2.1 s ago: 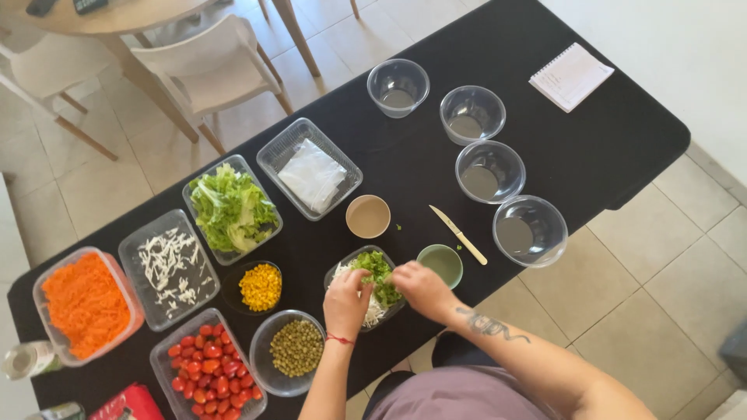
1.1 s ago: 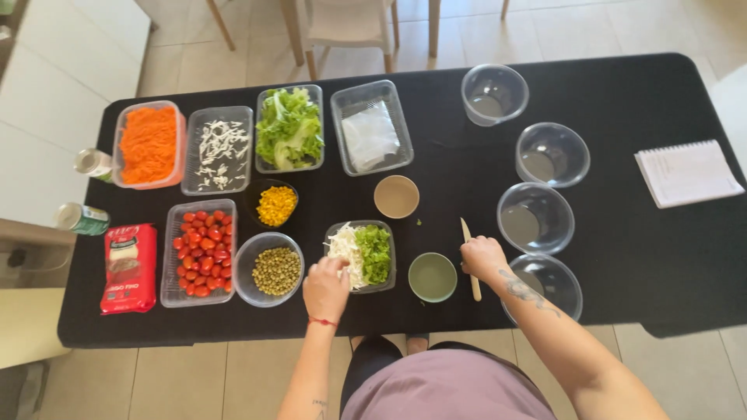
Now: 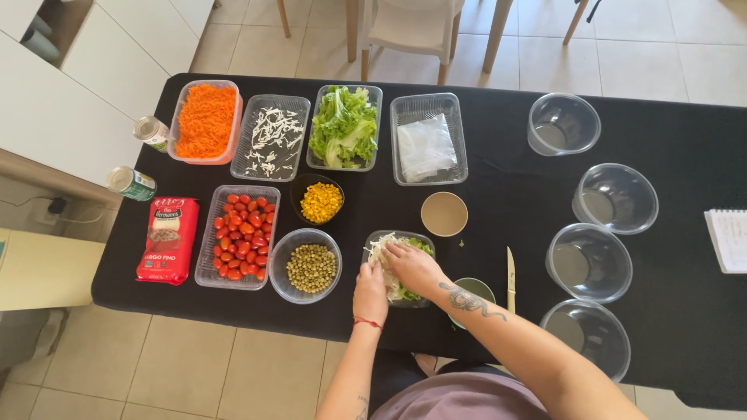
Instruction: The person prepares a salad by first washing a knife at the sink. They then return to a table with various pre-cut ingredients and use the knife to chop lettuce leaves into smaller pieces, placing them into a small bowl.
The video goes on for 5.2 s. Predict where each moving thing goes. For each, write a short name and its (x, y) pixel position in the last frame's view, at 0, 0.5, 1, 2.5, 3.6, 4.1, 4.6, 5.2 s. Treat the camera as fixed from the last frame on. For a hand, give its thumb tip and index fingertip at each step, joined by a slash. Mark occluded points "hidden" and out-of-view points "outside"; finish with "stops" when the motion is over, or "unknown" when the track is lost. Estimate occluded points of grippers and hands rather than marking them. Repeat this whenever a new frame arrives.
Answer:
handful of lettuce leaves: hidden hidden hidden hidden (344, 107) (326, 116) (371, 194) (414, 274)
left hand: (383, 279)/(377, 262) (385, 289)/(376, 264) (426, 277)/(425, 263) (408, 293)/(408, 288) (344, 114)/(336, 109) (316, 121)/(317, 109) (381, 201)/(381, 200) (406, 234)/(417, 237)
right hand: (391, 271)/(384, 252) (401, 263)/(393, 249) (428, 277)/(421, 277) (467, 253)/(472, 253) (445, 246)/(449, 243) (377, 162)/(375, 152) (382, 169)/(380, 153) (416, 295)/(406, 263)

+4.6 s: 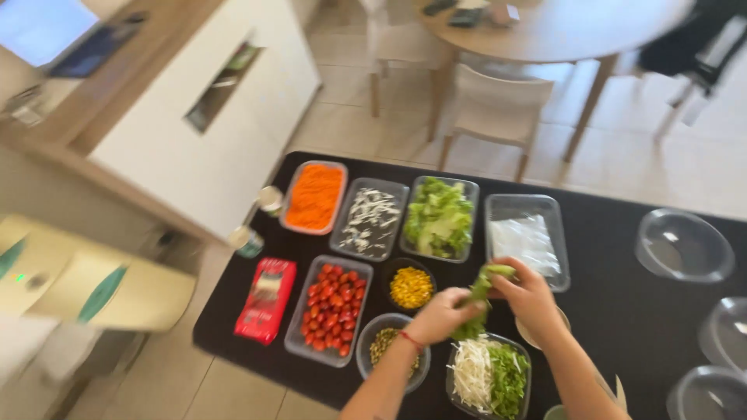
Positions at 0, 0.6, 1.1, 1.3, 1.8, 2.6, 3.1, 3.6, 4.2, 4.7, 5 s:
knife with cream handle: (624, 409) (624, 409) (624, 409) outside (555, 390) (505, 370) (505, 373) (509, 370) (505, 376) (511, 370) (505, 376)
handful of lettuce leaves: (476, 301) (519, 397) (491, 385) (487, 391) (490, 368) stops
left hand: (488, 311)/(484, 307) (512, 350)/(523, 355) (518, 392)/(504, 370) (506, 389)/(498, 380) (506, 401)/(500, 382) (491, 370)/(478, 373) (485, 371)/(483, 374) (484, 366)/(482, 368) (476, 363)/(479, 362) (492, 366)/(489, 363) (485, 366)/(485, 361)
right hand: (491, 279)/(489, 263) outside/(512, 384) (599, 415)/(626, 400) (602, 407)/(615, 399) (539, 391)/(535, 392) (499, 368)/(493, 389) (490, 366)/(487, 387) (510, 365)/(487, 385) (507, 362)/(484, 391) (509, 363)/(489, 377) (510, 366)/(482, 384)

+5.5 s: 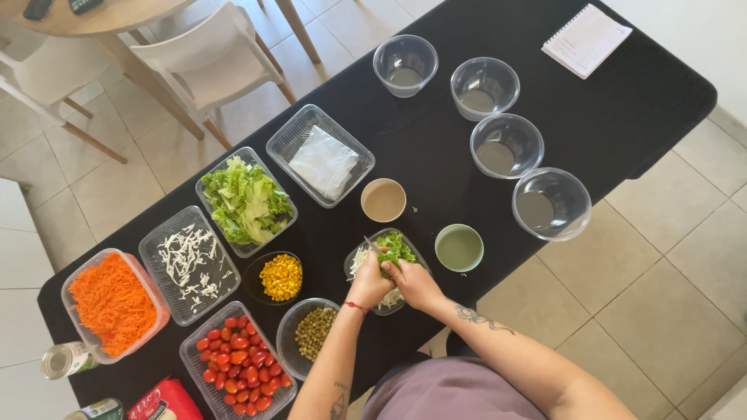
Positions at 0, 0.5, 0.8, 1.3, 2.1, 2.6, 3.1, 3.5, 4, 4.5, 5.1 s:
knife with cream handle: (388, 261) (393, 266) (400, 265) (395, 268) (400, 273) (397, 277) (414, 295) (397, 293) (398, 289) (407, 296) (395, 284)
handful of lettuce leaves: (386, 262) (387, 263) (390, 262) (386, 268) (388, 267) (388, 271) (376, 274) (381, 282) (385, 280) (386, 273) (382, 271)
left hand: (396, 281)/(387, 250) (392, 270)/(387, 271) (390, 274)/(381, 263) (395, 278)/(389, 275) (381, 273)/(381, 277) (391, 276)/(386, 277) (377, 279)/(374, 276) (384, 284)/(382, 277) (389, 279)/(386, 281) (386, 270)/(379, 268) (383, 263)/(376, 271)
right hand: (384, 262)/(392, 277) (391, 255)/(403, 293) (400, 251)/(409, 287) (392, 259)/(401, 278) (402, 261)/(410, 296) (394, 260)/(398, 291) (411, 258)/(408, 290) (385, 278)/(402, 299) (392, 270)/(397, 299) (396, 261)/(399, 288) (385, 264)/(390, 289)

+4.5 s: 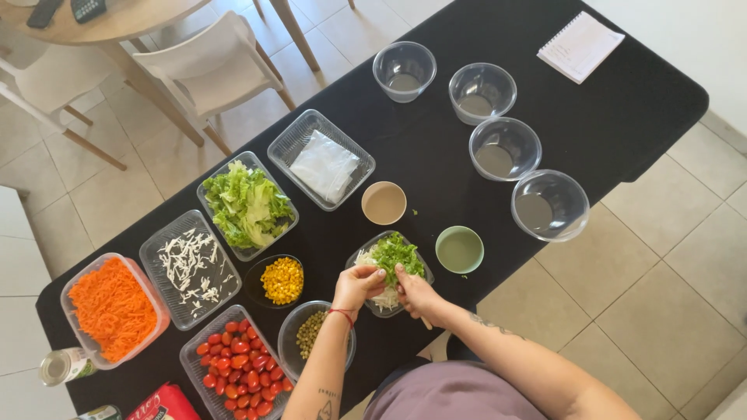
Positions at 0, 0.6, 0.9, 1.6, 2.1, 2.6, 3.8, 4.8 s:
knife with cream handle: (407, 297) (395, 285) (406, 290) (398, 283) (410, 289) (424, 288) (466, 245) (469, 247)
left hand: (386, 271)/(380, 270) (383, 265)/(376, 273) (382, 262)/(376, 266) (387, 265)/(379, 268) (385, 262)/(375, 252) (389, 259)/(386, 250) (370, 250)/(386, 240) (383, 257)/(388, 249)
right hand: (397, 262)/(399, 289) (386, 265)/(390, 291) (394, 256)/(396, 282) (388, 258)/(397, 282) (410, 253)/(392, 286) (406, 281)/(420, 290) (470, 258)/(468, 242) (401, 298)/(396, 276)

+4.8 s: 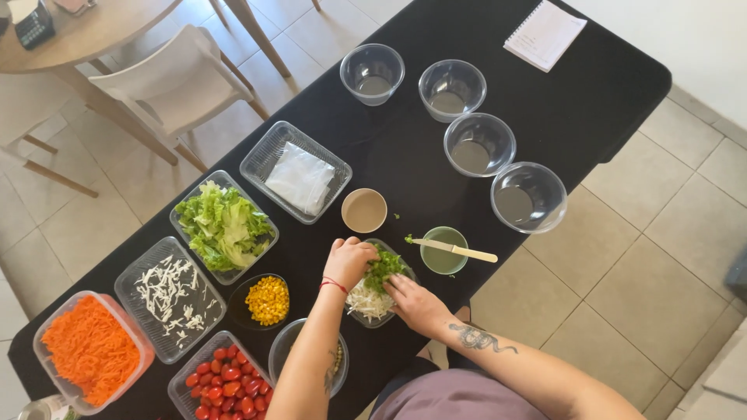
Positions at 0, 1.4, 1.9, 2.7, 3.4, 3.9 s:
knife with cream handle: (453, 249) (453, 249) (453, 249) (454, 249) (435, 254) (442, 249)
left hand: (369, 267)/(374, 258) (364, 269)/(364, 271) (370, 290)/(376, 280) (370, 288)/(364, 288) (375, 276)/(369, 264) (377, 283)/(379, 276)
right hand: (391, 307)/(384, 286) (407, 293)/(390, 287) (403, 285)/(396, 282) (463, 259)/(461, 241) (452, 256)/(443, 246) (427, 259)/(419, 247)

